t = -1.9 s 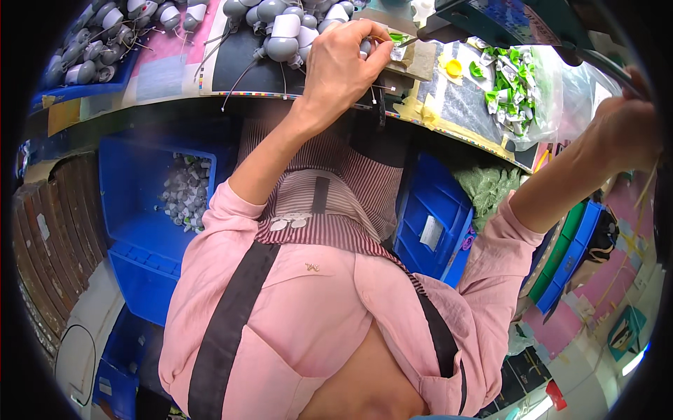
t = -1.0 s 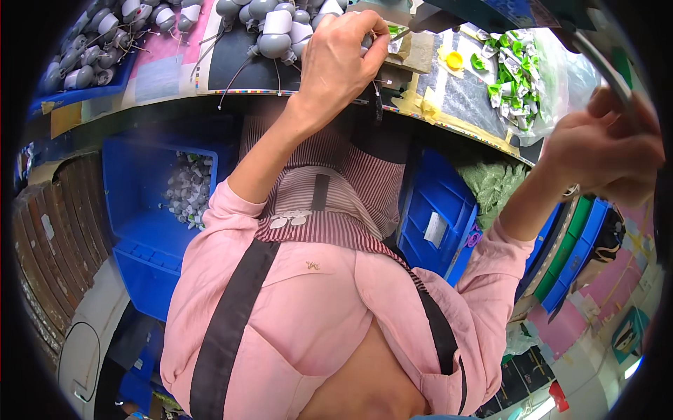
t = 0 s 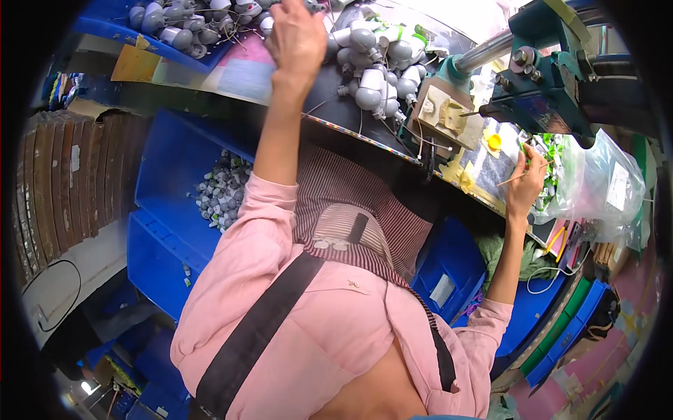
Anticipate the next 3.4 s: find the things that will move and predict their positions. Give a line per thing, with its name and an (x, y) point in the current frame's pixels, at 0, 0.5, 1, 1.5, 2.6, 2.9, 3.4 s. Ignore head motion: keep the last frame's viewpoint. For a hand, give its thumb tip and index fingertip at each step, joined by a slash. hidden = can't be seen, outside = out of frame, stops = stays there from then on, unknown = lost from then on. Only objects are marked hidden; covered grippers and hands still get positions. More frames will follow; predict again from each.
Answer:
grey and white bulb-shaped part with cord: hidden (298, 13) (396, 70) (395, 123) (418, 118) (423, 117) (425, 110)
thin wooden-handled pick tool: (516, 177) (464, 166) (532, 157) (526, 145) (494, 120) hidden hidden
left hand: (318, 12)/(300, 4) (314, 19)/(305, 8) (391, 48)/(401, 27) (431, 117)/(427, 113) (436, 154)/(441, 147) (443, 122)/(437, 114) (448, 114)/(442, 107)
right hand: (520, 154)/(526, 144) (456, 130)/(465, 123) (516, 138)/(505, 136) (518, 127)/(504, 131) (472, 109)/(464, 120) (538, 108)/(522, 113) (644, 179)/(630, 162)

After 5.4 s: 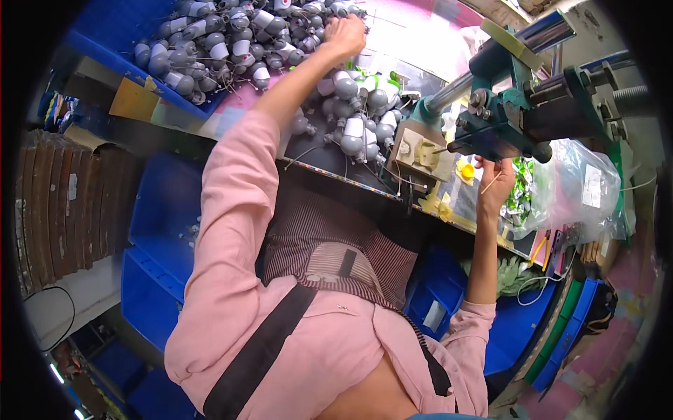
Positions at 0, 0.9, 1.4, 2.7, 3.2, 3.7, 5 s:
grey and white bulb-shaped part with cord: hidden (378, 139) (387, 167) (403, 154) (408, 155) (407, 153) (346, 59)
small green and white plastic piece: hidden (429, 153) (429, 153) (429, 153) (429, 153) (429, 153) (364, 60)
thin wooden-handled pick tool: (494, 178) (502, 177) (488, 166) hidden (534, 238) hidden (376, 101)
metal press lever with red knob: hidden hidden hidden hidden (518, 226) (580, 114) hidden
left hand: (360, 32)/(351, 21) (392, 115)/(403, 109) (410, 163)/(407, 160) (422, 155)/(418, 149) (424, 154)/(420, 150) (421, 152)/(417, 147) (367, 72)/(355, 55)
right hand: (489, 153)/(489, 150) (489, 162)/(481, 170) (484, 151)/(470, 156) unknown

